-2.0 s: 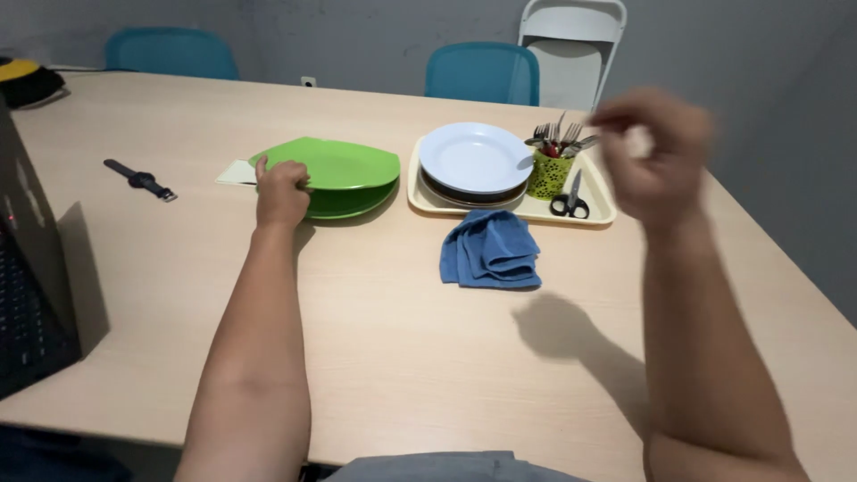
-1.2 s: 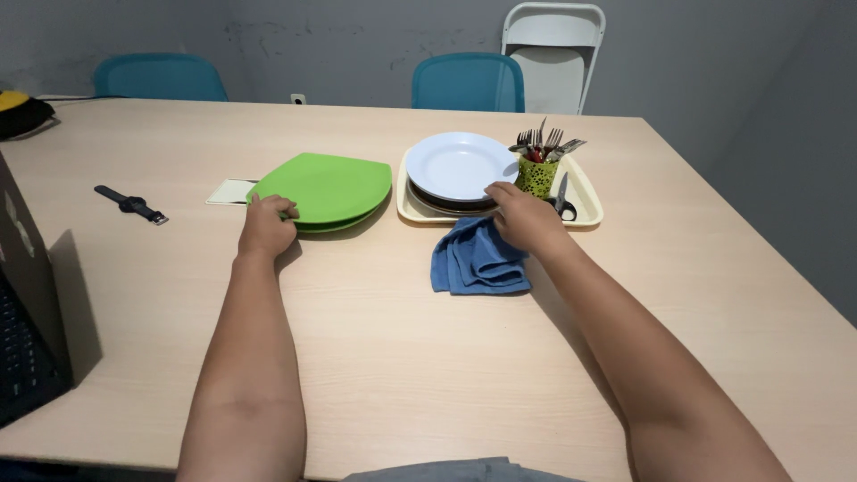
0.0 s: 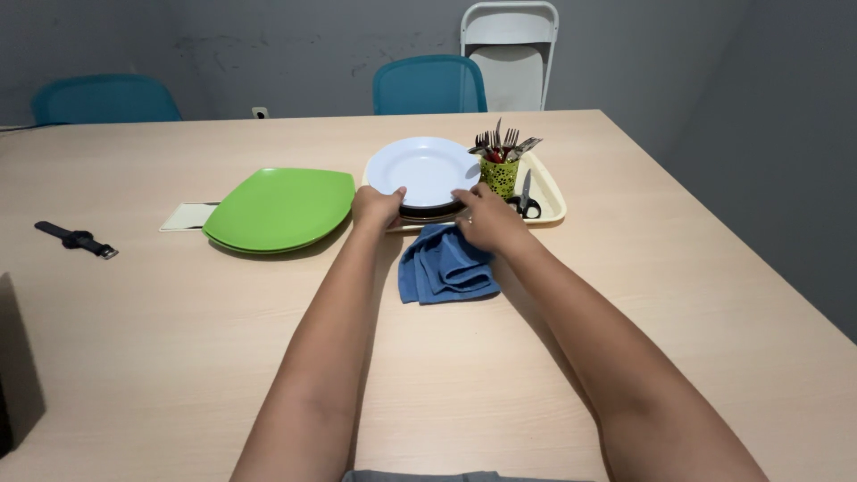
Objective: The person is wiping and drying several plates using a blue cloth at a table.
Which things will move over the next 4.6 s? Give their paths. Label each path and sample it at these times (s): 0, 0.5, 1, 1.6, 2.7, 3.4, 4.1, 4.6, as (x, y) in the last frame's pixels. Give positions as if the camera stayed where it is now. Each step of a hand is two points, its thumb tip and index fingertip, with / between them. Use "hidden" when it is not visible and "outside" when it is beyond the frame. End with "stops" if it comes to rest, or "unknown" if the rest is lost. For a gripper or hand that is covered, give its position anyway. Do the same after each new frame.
white round plate: (424, 171) (420, 171) (407, 167) (324, 106) (359, 111) (361, 114) (408, 152) (436, 140)
blue cloth: (447, 266) (447, 266) (447, 266) (437, 273) (450, 275) (440, 276) (498, 155) (441, 187)
left hand: (397, 193)/(383, 199) (394, 199)/(391, 201) (363, 185)/(371, 181) (305, 170)/(288, 141) (322, 160)/(315, 132) (322, 160)/(317, 131) (357, 147)/(359, 120) (381, 128)/(390, 106)

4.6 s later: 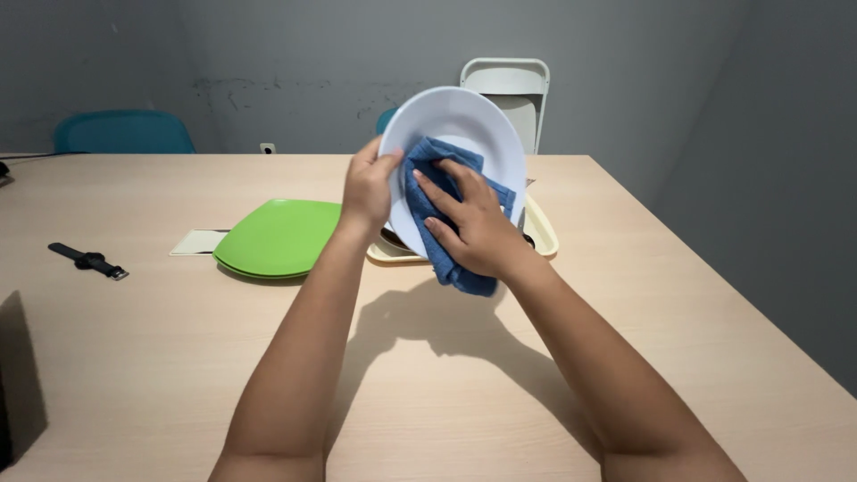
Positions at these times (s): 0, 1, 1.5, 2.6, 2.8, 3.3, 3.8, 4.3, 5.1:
white round plate: (453, 167) (440, 150) (484, 180) (442, 153) (457, 179) (469, 152) (470, 197) (454, 169) (486, 194)
blue cloth: (453, 212) (487, 182) (474, 201) (473, 194) (518, 173) (449, 209) (526, 166) (511, 169) (496, 181)
left hand: (402, 154)/(410, 135) (379, 122)/(403, 121) (425, 144)/(449, 143) (376, 122)/(407, 119) (411, 138)/(437, 140) (392, 128)/(418, 122) (443, 152)/(463, 157) (395, 130)/(422, 144) (437, 144)/(460, 157)
right hand: (429, 220)/(415, 176) (466, 196)/(453, 179) (440, 205)/(453, 154) (453, 209)/(452, 178) (495, 176)/(507, 145) (427, 217)/(429, 185) (504, 158)/(528, 133) (483, 166)/(497, 140) (478, 171)/(499, 142)

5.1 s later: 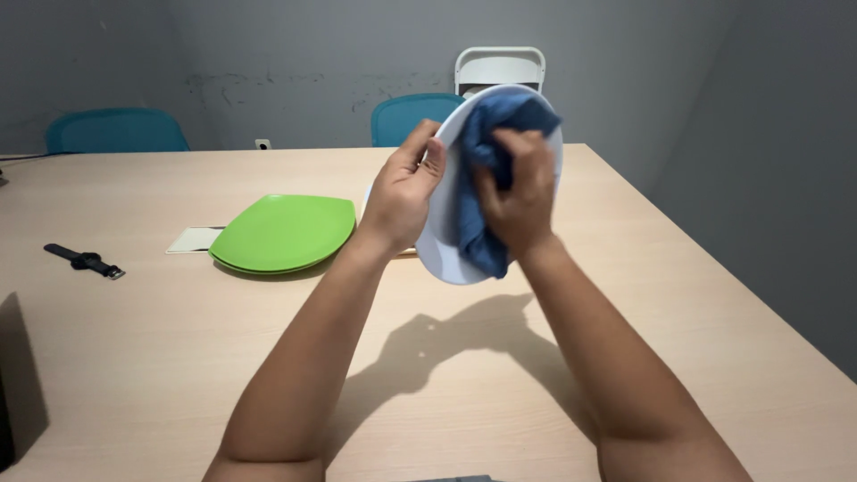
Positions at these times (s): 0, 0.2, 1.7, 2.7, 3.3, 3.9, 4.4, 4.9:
white round plate: (485, 183) (476, 176) (479, 185) (469, 147) (493, 197) (446, 130) (473, 181) (472, 162)
blue cloth: (494, 171) (539, 150) (464, 191) (459, 200) (485, 186) (478, 187) (499, 173) (457, 195)
left hand: (434, 134)/(458, 147) (430, 134)/(455, 145) (449, 157)/(439, 143) (402, 118)/(418, 123) (459, 145)/(467, 166) (385, 111)/(400, 126) (438, 137)/(453, 152) (409, 129)/(426, 123)
right hand: (477, 162)/(497, 131) (522, 130)/(551, 103) (439, 186)/(449, 155) (437, 199)/(444, 166) (465, 177)/(492, 147) (464, 180)/(466, 150) (482, 166)/(500, 140) (441, 192)/(443, 166)

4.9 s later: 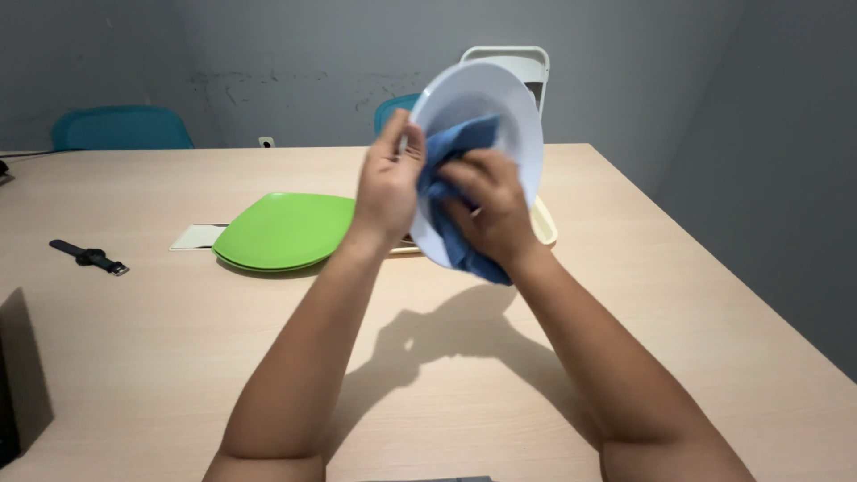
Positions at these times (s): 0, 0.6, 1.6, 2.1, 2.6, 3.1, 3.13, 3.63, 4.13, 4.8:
white round plate: (475, 161) (461, 169) (440, 136) (471, 183) (491, 187) (476, 177) (472, 170) (449, 120) (617, 67) (586, 75)
blue cloth: (459, 194) (514, 163) (490, 241) (509, 176) (484, 193) (514, 180) (518, 177) (515, 181) (603, 151) (582, 160)
left hand: (412, 128)/(429, 122) (420, 130)/(441, 127) (380, 113)/(399, 124) (449, 138)/(459, 146) (464, 144)/(466, 157) (461, 153)/(445, 137) (454, 147)/(439, 134) (383, 101)/(398, 107) (551, 274)/(570, 236) (517, 327)/(566, 310)
right hand: (443, 191)/(446, 165) (506, 152)/(509, 125) (453, 207)/(442, 174) (509, 147)/(529, 111) (476, 166)/(487, 130) (493, 144)/(515, 114) (500, 142)/(522, 113) (502, 137)/(538, 107) (617, 118)/(574, 107) (611, 119)/(579, 114)

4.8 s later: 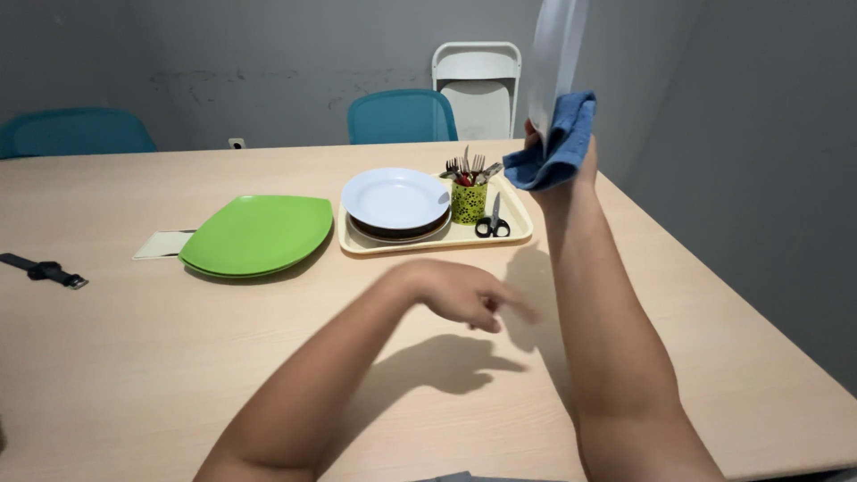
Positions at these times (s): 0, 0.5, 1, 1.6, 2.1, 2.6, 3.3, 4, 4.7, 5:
white round plate: (556, 64) (434, 87) (446, 103) (472, 202) (425, 130) (470, 172) (441, 145) (454, 181) (418, 124) (445, 134)
blue cloth: (554, 150) (491, 153) (429, 203) (464, 182) (482, 183) (446, 206) (425, 216) (486, 170) (465, 202) (421, 233)
left hand: (495, 319)/(542, 300) (355, 121)/(397, 101) (373, 122)/(403, 111) (426, 148)/(442, 189) (356, 109)/(406, 127) (406, 140)/(437, 135) (369, 119)/(417, 124) (418, 146)/(439, 177) (339, 113)/(379, 95) (374, 129)/(404, 108)
right hand: (581, 108)/(550, 103) (491, 106)/(521, 94) (420, 169)/(429, 151) (457, 146)/(487, 131) (469, 153)/(487, 139) (429, 169)/(447, 158) (400, 195)/(407, 179) (479, 147)/(520, 120) (443, 160)/(462, 159) (397, 191)/(413, 186)

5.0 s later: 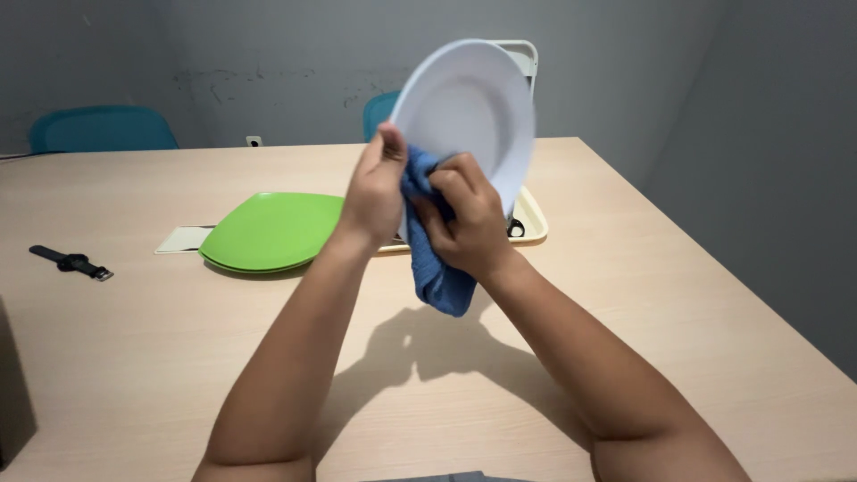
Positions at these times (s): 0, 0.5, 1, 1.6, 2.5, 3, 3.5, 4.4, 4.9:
white round plate: (462, 137) (466, 173) (409, 106) (423, 106) (480, 144) (456, 182) (420, 108) (436, 192) (450, 174)
blue cloth: (437, 234) (510, 174) (448, 202) (535, 156) (566, 147) (504, 147) (432, 196) (468, 181) (512, 164)
left hand: (393, 132)/(421, 111) (418, 142)/(453, 141) (299, 104)/(332, 92) (314, 100)/(309, 63) (429, 159)/(415, 171) (435, 145)/(449, 177) (318, 95)/(354, 106) (415, 128)/(434, 154) (397, 114)/(424, 134)
right hand: (414, 192)/(430, 188) (512, 128)/(534, 137) (427, 188)/(435, 174) (538, 103)/(548, 82) (568, 95)/(571, 85) (512, 116)/(523, 100) (413, 216)/(421, 206) (473, 153)/(472, 109) (524, 117)/(522, 86)

